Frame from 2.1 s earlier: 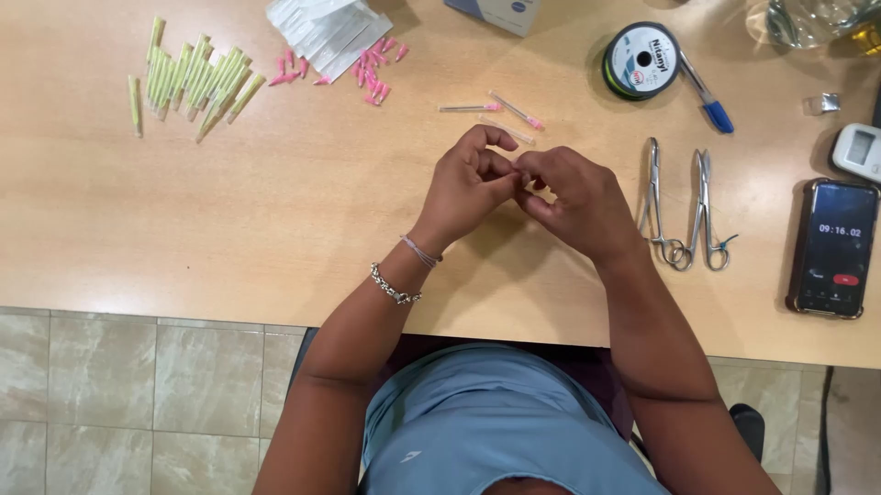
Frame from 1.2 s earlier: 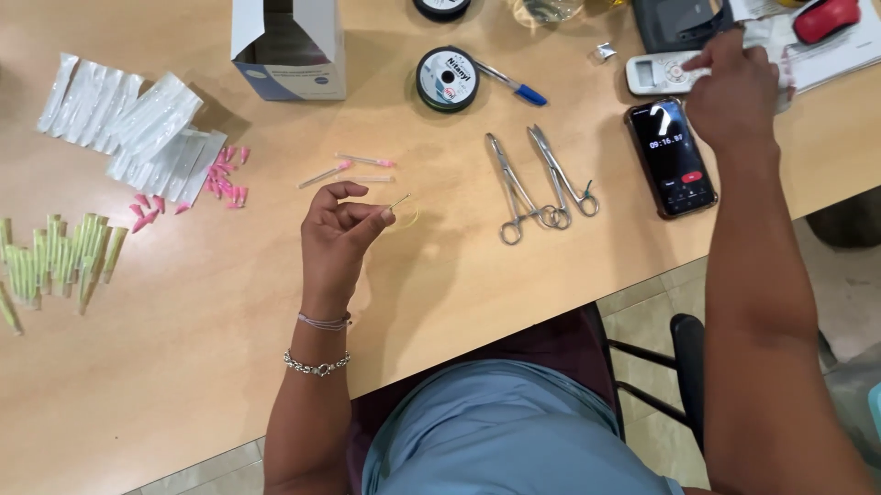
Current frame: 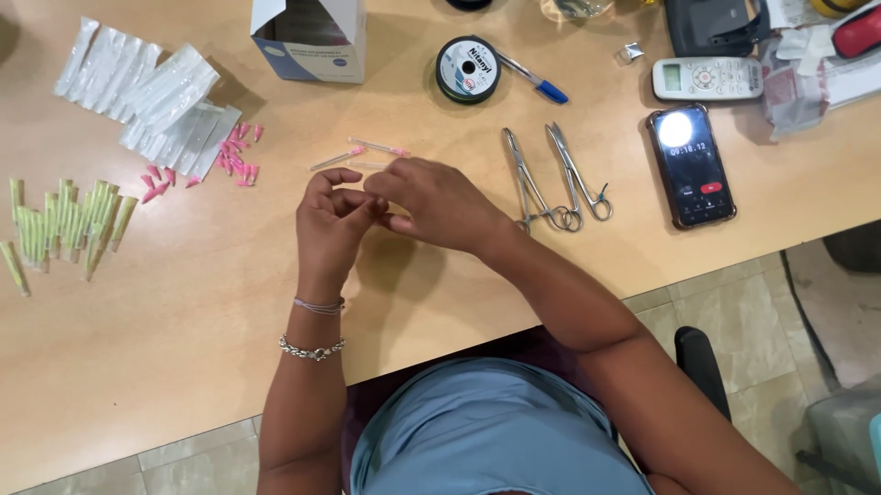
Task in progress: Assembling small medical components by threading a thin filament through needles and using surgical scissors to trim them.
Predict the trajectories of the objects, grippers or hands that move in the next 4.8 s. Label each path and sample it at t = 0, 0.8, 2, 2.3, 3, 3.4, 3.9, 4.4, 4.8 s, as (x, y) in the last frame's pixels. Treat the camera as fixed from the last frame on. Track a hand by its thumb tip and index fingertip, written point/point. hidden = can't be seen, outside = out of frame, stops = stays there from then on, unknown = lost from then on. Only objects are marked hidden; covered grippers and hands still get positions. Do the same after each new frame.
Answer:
needle with coiled yellow filament: (381, 206) (378, 202) (404, 166) (395, 179) (395, 186) (392, 188) (391, 195) (394, 191) (391, 187)
clear needle cap: (369, 166) (369, 166) (384, 182) (386, 187) (392, 192) (390, 191) (385, 198) (380, 200) (372, 199)
left hand: (379, 202)/(356, 179) (379, 205)/(356, 183) (383, 185)/(381, 178) (388, 191)/(382, 176) (396, 196)/(391, 182) (391, 194)/(384, 180) (389, 200)/(378, 177) (384, 199)/(380, 191) (380, 198)/(377, 188)
right hand: (386, 219)/(376, 196) (379, 205)/(379, 204) (408, 156)/(414, 158) (400, 168)/(404, 168) (396, 177)/(398, 177) (390, 178)/(394, 181) (385, 195)/(384, 190) (394, 212)/(380, 166) (404, 202)/(388, 165)

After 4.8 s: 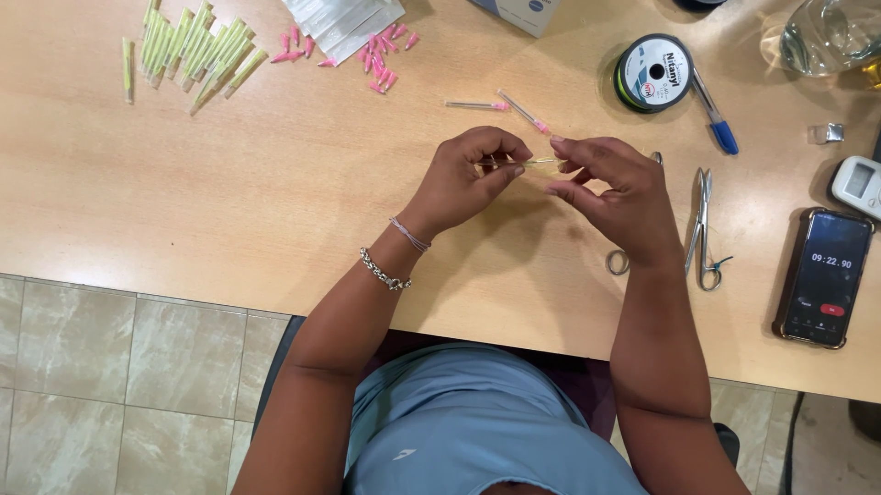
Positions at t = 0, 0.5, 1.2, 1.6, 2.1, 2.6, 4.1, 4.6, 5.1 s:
needle with coiled yellow filament: (538, 162) (536, 170) (538, 180) (540, 184) (539, 185) (539, 179) (537, 178) stops
clear needle cap: (508, 164) (510, 169) (515, 176) (517, 179) (518, 179) (517, 177) stops
left hand: (520, 167)/(524, 156) (529, 170)/(535, 160) (527, 185)/(529, 184) (534, 188)/(537, 184) (533, 185)/(536, 185) (528, 183)/(532, 185) (530, 183)/(540, 146) (530, 181)/(538, 141) (534, 184)/(534, 141)
right hand: (546, 184)/(555, 140) (538, 177)/(540, 160) (537, 192)/(542, 172) (539, 188)/(541, 178) (531, 186)/(535, 174) (540, 188)/(545, 170) (539, 179)/(545, 164) (549, 172)/(554, 169) (545, 171)/(550, 169)

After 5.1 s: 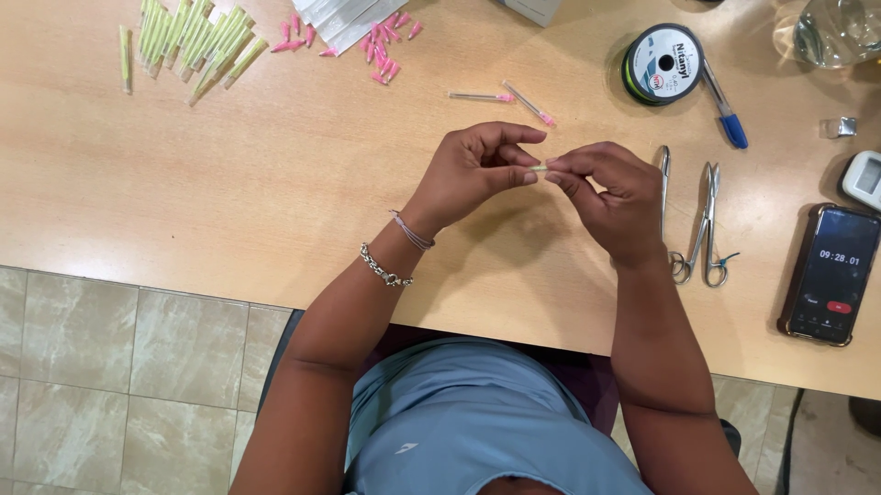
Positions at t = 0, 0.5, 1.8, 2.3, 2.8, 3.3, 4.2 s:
clear needle cap: (529, 169) (531, 164) (540, 168) (541, 171) (541, 171) (538, 168) (276, 96)
left hand: (539, 179)/(540, 135) (535, 173)/(539, 148) (538, 168)/(549, 156) (539, 169)/(550, 160) (539, 169)/(552, 158) (536, 166)/(547, 154) (278, 99)/(286, 85)
right hand: (551, 166)/(557, 164) (566, 157)/(570, 153) (556, 161)/(563, 151) (558, 162)/(570, 158) (555, 161)/(564, 161) (553, 157)/(563, 156) (562, 144)/(555, 142)

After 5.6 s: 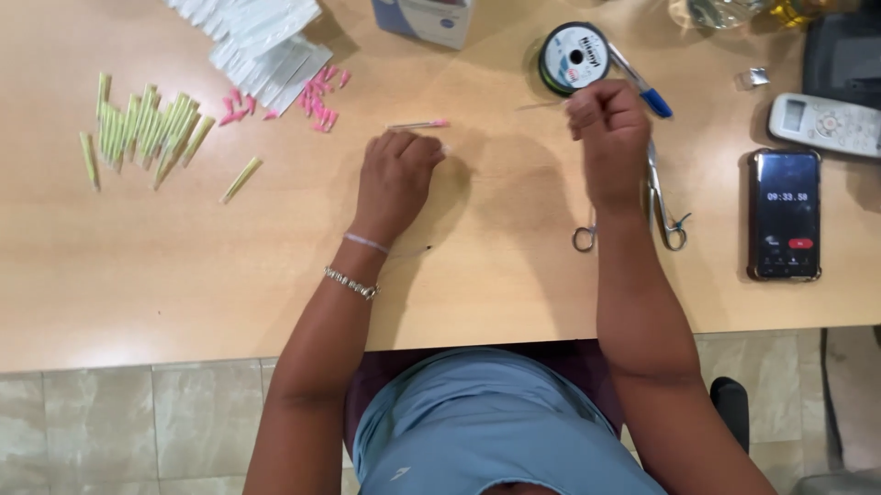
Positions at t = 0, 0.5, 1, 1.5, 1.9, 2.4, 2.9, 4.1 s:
clear needle cap: (241, 180) (241, 180) (231, 211) (44, 147) (92, 117) hidden hidden (75, 127)
needle with pink hub: (548, 104) (468, 172) (463, 175) (468, 175) stops
clear needle cap: (443, 151) (426, 149) stops
spool of neon yellow filament: (574, 59) (574, 59) (574, 59) (574, 59) (574, 59) (574, 59) (578, 60) (590, 112)
left hand: (445, 152)/(435, 147) (410, 161)/(399, 131) (215, 223)/(226, 233) (44, 161)/(62, 165) (61, 125)/(77, 125) (130, 84)/(134, 89) (551, 107)/(537, 63) (498, 152)/(504, 162)
right hand: (579, 93)/(577, 101) (488, 176)/(485, 165) (482, 183)/(477, 178) (485, 184)/(479, 180) (481, 182)/(477, 180) (539, 125)/(539, 114) (585, 113)/(602, 76) (608, 99)/(618, 77)

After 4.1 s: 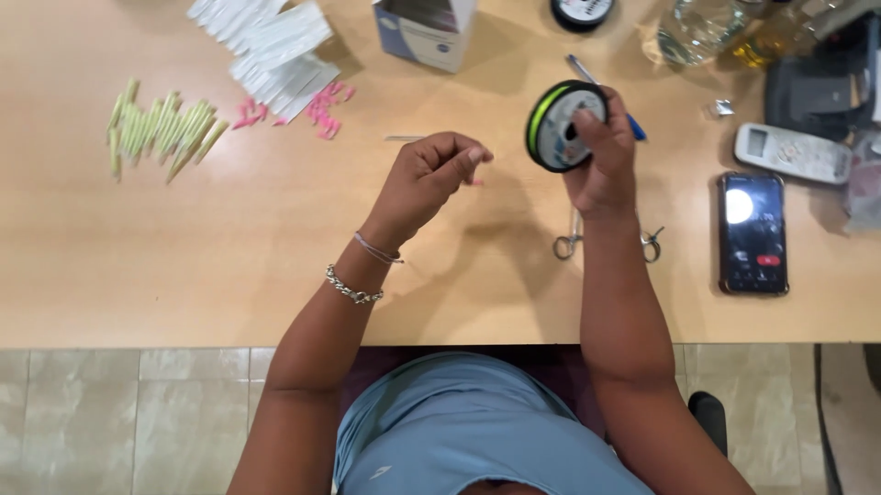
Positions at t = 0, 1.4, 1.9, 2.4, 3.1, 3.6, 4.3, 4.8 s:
spool of neon yellow filament: (567, 127) (708, 108) (686, 131) (666, 153) (614, 176) (560, 193) (539, 188) (527, 158)
length of thin yellow filament: hidden hidden hidden hidden (515, 150) (460, 169) (397, 191) (375, 195)
left hand: (479, 152)/(486, 162) (19, 213)/(8, 210) unknown
right hand: (581, 114)/(592, 96) (737, 95)/(718, 63) unknown

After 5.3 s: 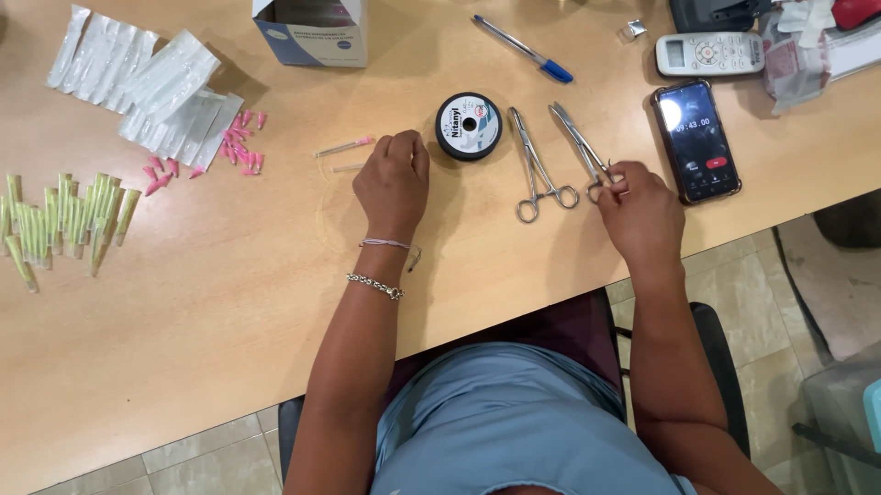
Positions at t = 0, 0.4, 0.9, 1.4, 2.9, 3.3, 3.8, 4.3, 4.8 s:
needle with pink hub: (398, 177) (398, 177) (398, 177) (398, 177) (398, 177) (398, 177) (334, 161) (265, 143) (334, 161)
steel surgical scissors: (585, 151) (598, 167) (620, 203) (466, 192) (521, 170) stops
length of thin yellow filament: (322, 209) (321, 209) (324, 206) (323, 203) hidden (389, 170) (521, 226) (457, 197) (396, 169)
left hand: (412, 141)/(412, 140) (412, 142)/(413, 141) (413, 144)/(414, 151) (410, 141)/(407, 141) (367, 158)/(377, 155) (387, 175)/(395, 172) (416, 177)/(411, 175) (274, 148)/(257, 131) (315, 152)/(315, 149)
right hand: (603, 194)/(611, 176) (614, 206)/(631, 178) (637, 243)/(659, 197) (517, 200)/(514, 228) (534, 156)/(544, 143) (391, 170)/(390, 158) (512, 220)/(506, 218) (510, 72)/(518, 69) (401, 174)/(403, 160)

